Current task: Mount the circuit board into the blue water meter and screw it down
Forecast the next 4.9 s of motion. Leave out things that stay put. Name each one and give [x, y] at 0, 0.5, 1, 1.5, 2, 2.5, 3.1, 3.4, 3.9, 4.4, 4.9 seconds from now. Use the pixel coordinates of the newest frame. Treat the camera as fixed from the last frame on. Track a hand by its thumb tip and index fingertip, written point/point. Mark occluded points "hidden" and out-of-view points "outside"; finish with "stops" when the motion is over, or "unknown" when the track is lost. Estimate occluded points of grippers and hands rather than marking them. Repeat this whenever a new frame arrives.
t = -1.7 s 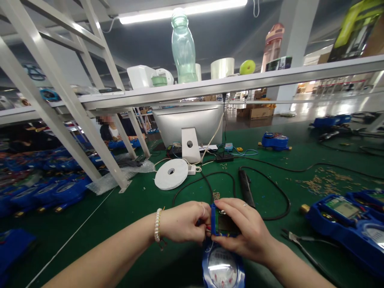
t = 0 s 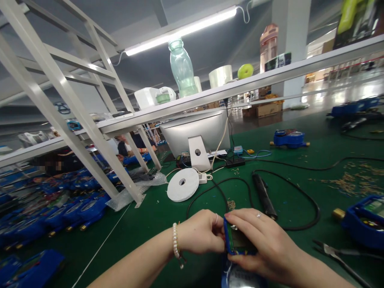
green circuit board with LCD in blue holder: [238, 237] [238, 239] [237, 241] [239, 238] [242, 239] [242, 237] [238, 236] [238, 234] [235, 230] [237, 228] [240, 229]

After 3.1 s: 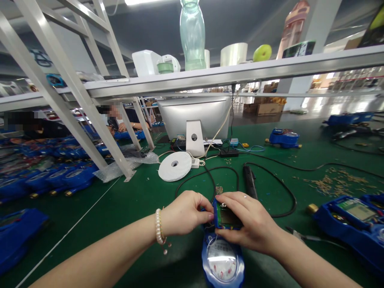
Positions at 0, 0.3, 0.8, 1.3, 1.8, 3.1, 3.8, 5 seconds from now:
left hand: [214, 219]/[212, 221] [218, 220]/[212, 221] [228, 228]/[209, 218] [225, 237]/[211, 221] [222, 241]/[214, 223] [218, 220]/[205, 220] [221, 223]/[212, 223] [214, 222]/[209, 228]
right hand: [220, 227]/[218, 199] [219, 227]/[218, 198] [220, 219]/[213, 194] [219, 221]/[216, 194] [221, 220]/[218, 193] [228, 228]/[226, 199] [227, 228]/[226, 200] [223, 223]/[225, 200]

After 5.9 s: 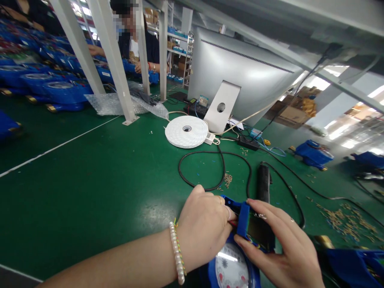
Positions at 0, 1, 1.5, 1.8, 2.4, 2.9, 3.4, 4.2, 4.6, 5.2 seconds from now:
green circuit board with LCD in blue holder: [254, 227] [242, 216] [243, 217] [246, 219] [245, 220] [242, 219] [242, 219] [240, 221] [244, 225] [245, 225]
left hand: [229, 222]/[231, 231] [218, 214]/[218, 215] [221, 222]/[224, 221] [226, 228]/[224, 226] [225, 228]/[219, 226] [222, 223]/[218, 228] [222, 220]/[217, 222] [219, 222]/[214, 225] [236, 228]/[236, 198] [238, 233]/[240, 205]
right hand: [241, 232]/[251, 207] [230, 224]/[230, 199] [232, 225]/[232, 200] [234, 227]/[234, 201] [234, 228]/[234, 202] [233, 228]/[233, 203] [229, 227]/[233, 201] [250, 221]/[233, 201] [251, 223]/[238, 196] [284, 228]/[276, 203]

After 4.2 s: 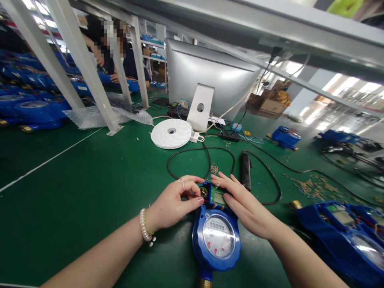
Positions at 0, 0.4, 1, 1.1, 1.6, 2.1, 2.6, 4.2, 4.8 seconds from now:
green circuit board with LCD in blue holder: [220, 197] [223, 199] [225, 201] [225, 200] [224, 201] [225, 200] [227, 201] [228, 209] [225, 202]
left hand: [202, 201]/[198, 204] [215, 202]/[215, 180] [220, 207]/[221, 186] [219, 207]/[219, 187] [216, 206]/[213, 186] [216, 207]/[213, 186] [220, 208]/[218, 187] [206, 208]/[204, 199] [231, 224]/[227, 186]
right hand: [227, 195]/[213, 182] [229, 197]/[216, 177] [254, 195]/[247, 178] [253, 201]/[244, 187] [246, 207]/[239, 189] [245, 206]/[237, 189] [238, 210]/[234, 190] [224, 218]/[225, 192] [227, 211]/[223, 188]

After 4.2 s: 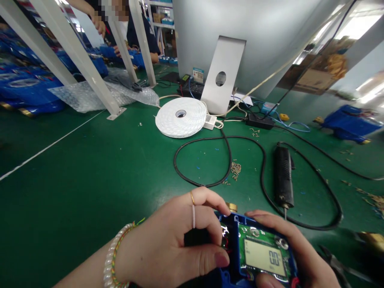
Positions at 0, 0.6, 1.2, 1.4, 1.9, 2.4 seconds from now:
green circuit board with LCD in blue holder: [264, 255] [266, 257] [261, 254] [258, 253] [256, 252] [261, 254]
blue water meter: [243, 274] outside outside outside [247, 264] [250, 263]
black electric screwdriver: [283, 176] [283, 176] [284, 175] [306, 177] [369, 152] outside
left hand: [229, 271]/[224, 248] outside/[269, 222] [256, 283]/[259, 225] [252, 281]/[256, 221] [256, 282]/[254, 220] outside/[257, 222]
right hand: [256, 269]/[258, 220] [271, 284]/[258, 221] [285, 161]/[290, 159] [309, 161]/[304, 163] [349, 133]/[349, 127] [379, 135]/[377, 127]

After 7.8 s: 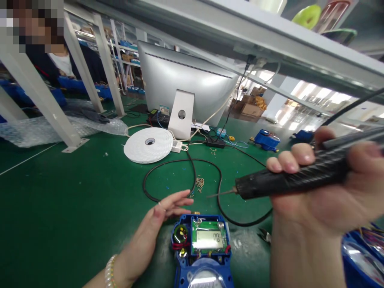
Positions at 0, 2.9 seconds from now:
black electric screwdriver: [315, 168] [283, 181]
left hand: [166, 204]/[187, 197] [184, 209]/[177, 207]
right hand: [330, 144]/[308, 134] [281, 168]/[275, 159]

